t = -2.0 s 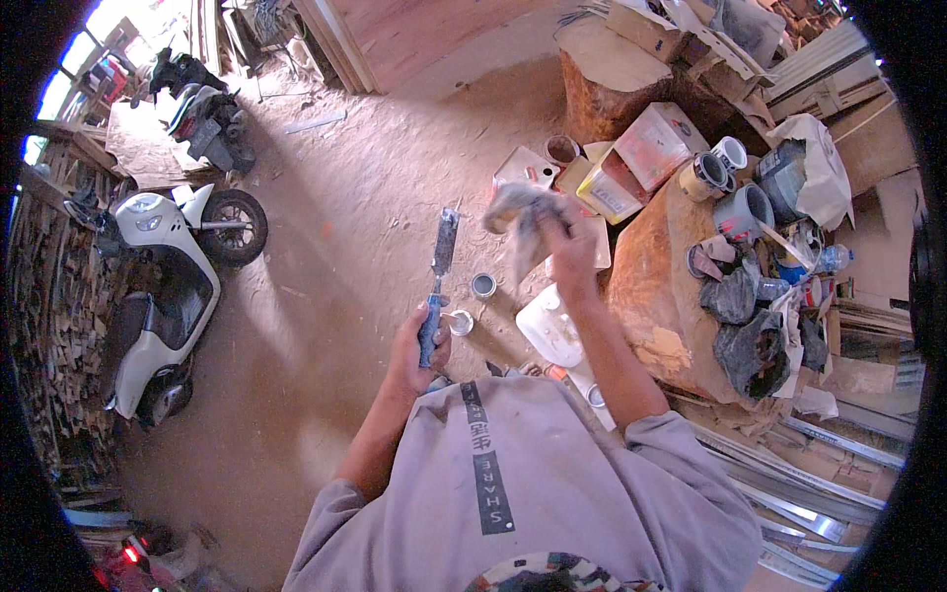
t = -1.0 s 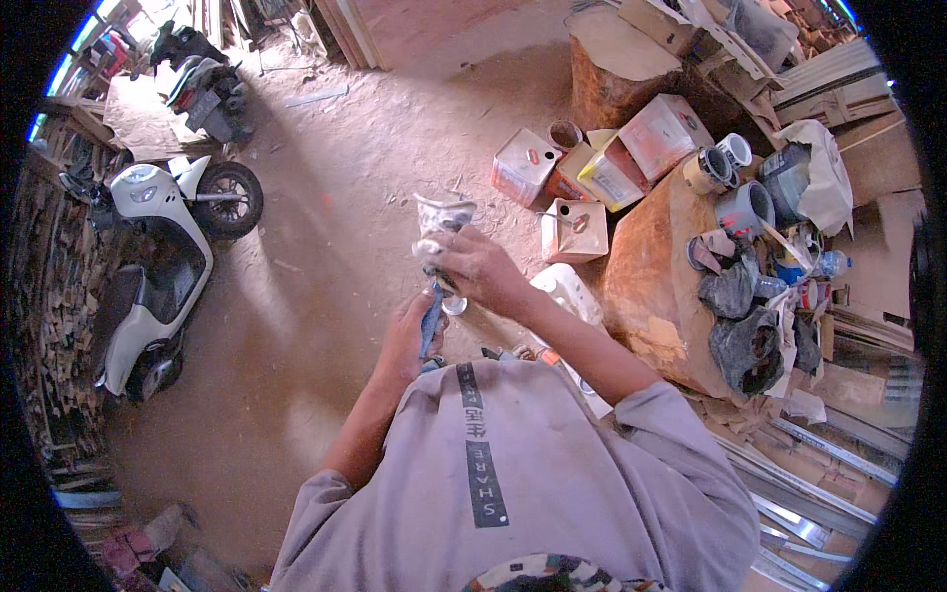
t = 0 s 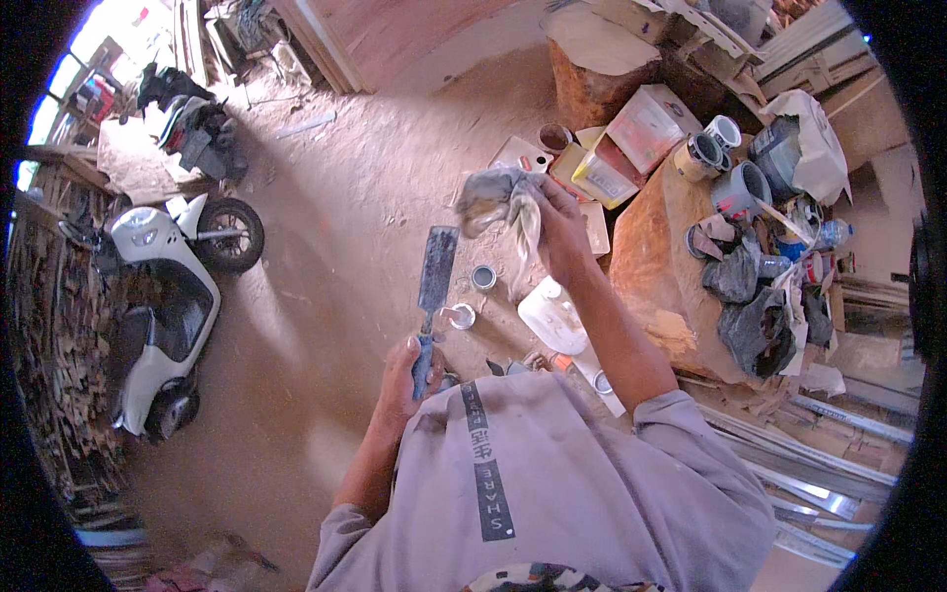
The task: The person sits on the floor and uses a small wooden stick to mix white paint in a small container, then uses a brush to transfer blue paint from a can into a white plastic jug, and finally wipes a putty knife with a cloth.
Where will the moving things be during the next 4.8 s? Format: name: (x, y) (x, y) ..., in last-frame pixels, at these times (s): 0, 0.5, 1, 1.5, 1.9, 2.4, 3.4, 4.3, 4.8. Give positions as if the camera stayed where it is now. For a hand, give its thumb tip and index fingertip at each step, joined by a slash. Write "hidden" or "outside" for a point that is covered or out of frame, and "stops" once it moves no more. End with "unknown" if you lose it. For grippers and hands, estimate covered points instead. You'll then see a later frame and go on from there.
blue-handled putty knife: (429, 308) (447, 333) (448, 326) (459, 318) (451, 312) (446, 295) (649, 259) (762, 266) (794, 294)
stained grey cloth: (499, 207) (458, 269) (442, 263) (656, 151) (462, 249) (498, 217) (791, 295) stops
left hand: (411, 339)/(437, 344) (436, 338)/(458, 341) (434, 334)/(456, 345) (449, 365)/(448, 348) (463, 322)/(449, 298) (433, 325)/(427, 302) (642, 280)/(639, 271) (459, 337)/(451, 342) (440, 361)/(430, 363)
right hand: (530, 186)/(516, 176) (468, 221)/(466, 237) (461, 248)/(447, 237) (677, 159)/(679, 136) (495, 233)/(474, 237) (523, 209)/(522, 201) (657, 291)/(642, 287) (765, 262)/(758, 264) (789, 310)/(778, 306)

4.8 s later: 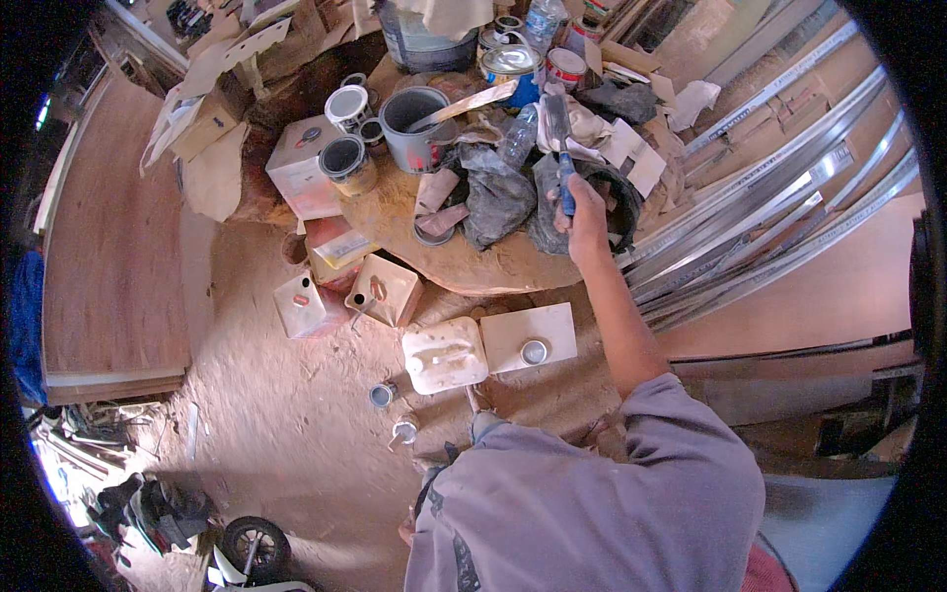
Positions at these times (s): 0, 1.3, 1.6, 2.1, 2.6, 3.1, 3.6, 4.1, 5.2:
paint-coated wooden stirring stick: (395, 438) (395, 438) (395, 438) (395, 438) (403, 430) stops
left hand: (416, 504)/(416, 508) (422, 528)/(424, 533) (414, 548)/(417, 553) (436, 548)/(420, 546) (448, 540)/(441, 540) stops
right hand: (575, 175)/(560, 183) (494, 438)/(497, 432) (481, 469)/(487, 461) (428, 484)/(435, 474) (403, 438)/(402, 425) (414, 431)/(420, 424) (420, 436)/(425, 431) (414, 430)/(418, 423) (417, 434)/(413, 424)

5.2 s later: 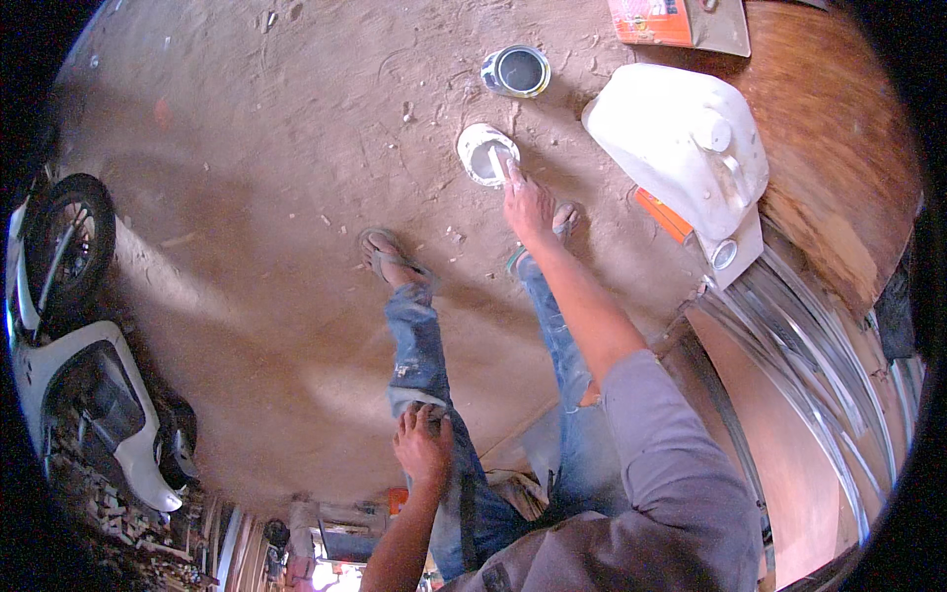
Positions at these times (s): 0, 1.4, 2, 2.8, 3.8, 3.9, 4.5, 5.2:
right hand: (506, 182)/(511, 161) (532, 181)/(529, 189) (497, 177)/(504, 168) (519, 187)/(509, 188) (502, 176)/(497, 177) (511, 176)/(507, 174) (497, 180)/(506, 178) (497, 181)/(501, 165)

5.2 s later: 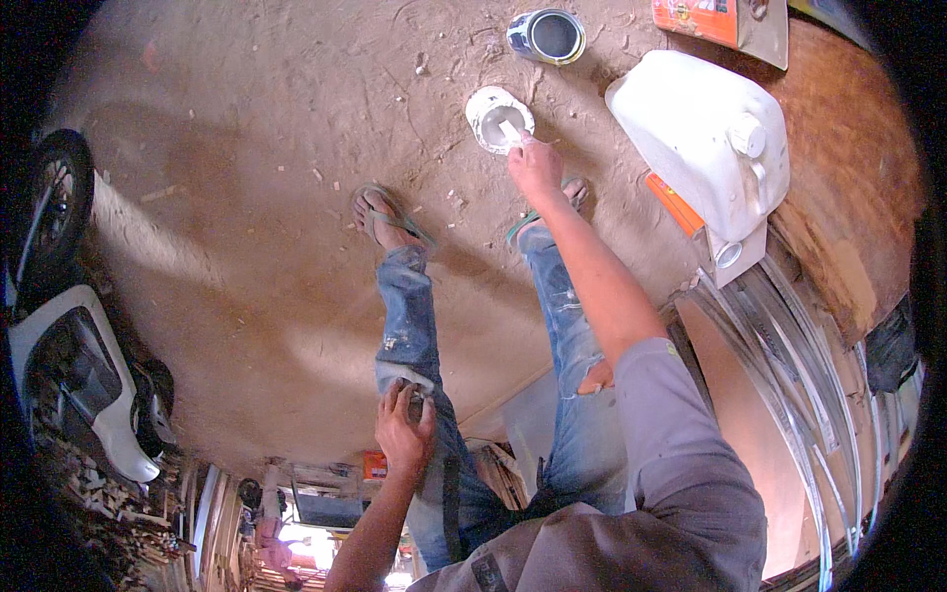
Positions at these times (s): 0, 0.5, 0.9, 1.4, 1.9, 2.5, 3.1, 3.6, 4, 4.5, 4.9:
paint-coated wooden stirring stick: (512, 135) (527, 133) (516, 132) (530, 131) (520, 136) (538, 131) (511, 135) (516, 124) (522, 123) (530, 114) (527, 107)
left hand: (427, 402)/(412, 388) (428, 401)/(412, 387) (428, 401)/(412, 386) (429, 401)/(413, 386) (429, 401)/(413, 385) (428, 400)/(413, 384) (417, 398)/(401, 383) (463, 181)/(432, 137) (482, 138)/(463, 113) (487, 108)/(469, 93) (490, 109)/(470, 90)
right hand: (514, 146)/(519, 131) (533, 147)/(524, 149) (519, 143)/(527, 131) (536, 141)/(529, 142) (521, 145)/(529, 135) (541, 148)/(546, 138) (514, 141)/(515, 138) (528, 147)/(526, 124) (524, 131)/(527, 120) (542, 131)/(542, 112) (529, 119)/(535, 104)

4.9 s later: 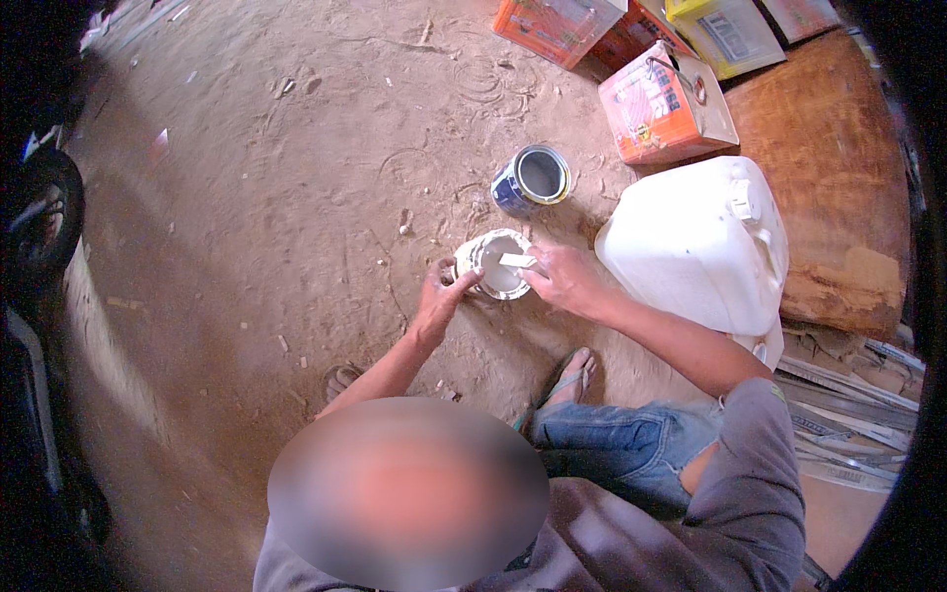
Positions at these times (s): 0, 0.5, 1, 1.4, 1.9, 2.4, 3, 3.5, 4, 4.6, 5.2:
paint-coated wooden stirring stick: (519, 262) (467, 244) (448, 225) (453, 234) (449, 220) (461, 227) (464, 200) (472, 208) (463, 189) (452, 227) (452, 205)
left hand: (478, 272)/(454, 261) (424, 256)/(412, 245) (402, 234)/(404, 231) (410, 240)/(404, 226) (416, 245)/(404, 222) (432, 241)/(415, 215) (430, 239)/(417, 213) (431, 235)/(423, 224) (434, 235)/(428, 229) (413, 246)/(404, 227) (409, 250)/(401, 232)
right hand: (524, 274)/(527, 258) (490, 262)/(477, 234) (463, 235)/(456, 221) (455, 242)/(464, 231) (466, 232)/(454, 211) (473, 220)/(475, 218) (474, 205)/(478, 193) (481, 199)/(485, 203) (479, 197)/(473, 186) (456, 226)/(463, 223) (460, 213)/(471, 203)

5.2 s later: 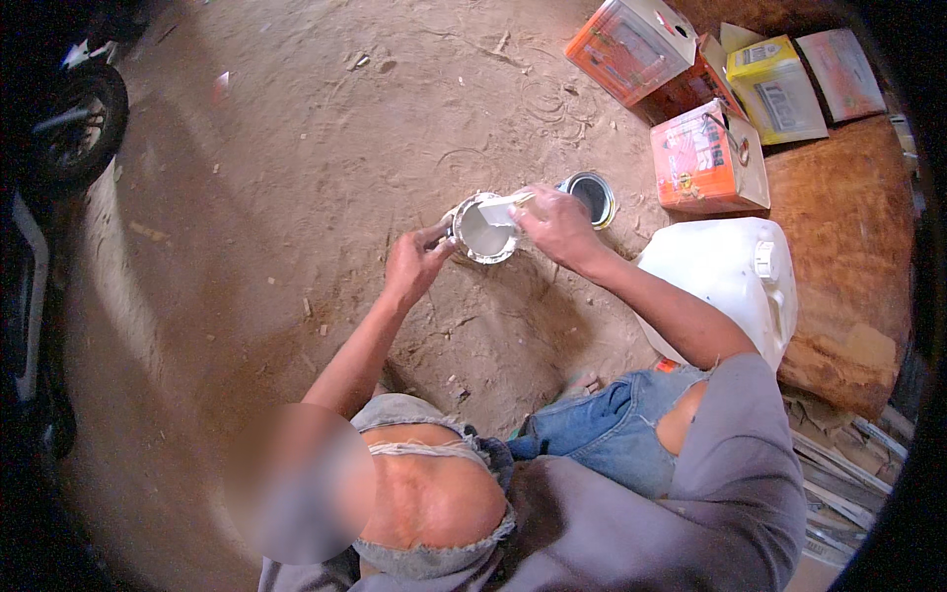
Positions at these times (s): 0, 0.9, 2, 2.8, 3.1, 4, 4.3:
paint-coated wooden stirring stick: (505, 209) (514, 221) (509, 221) (498, 234) (506, 220) (493, 225) (501, 209)
right hand: (512, 218)/(522, 211) (532, 214)/(517, 221) (517, 217)/(512, 224) (501, 236)/(505, 228) (516, 216)/(514, 223) (499, 221)/(506, 228) (507, 215)/(517, 209)

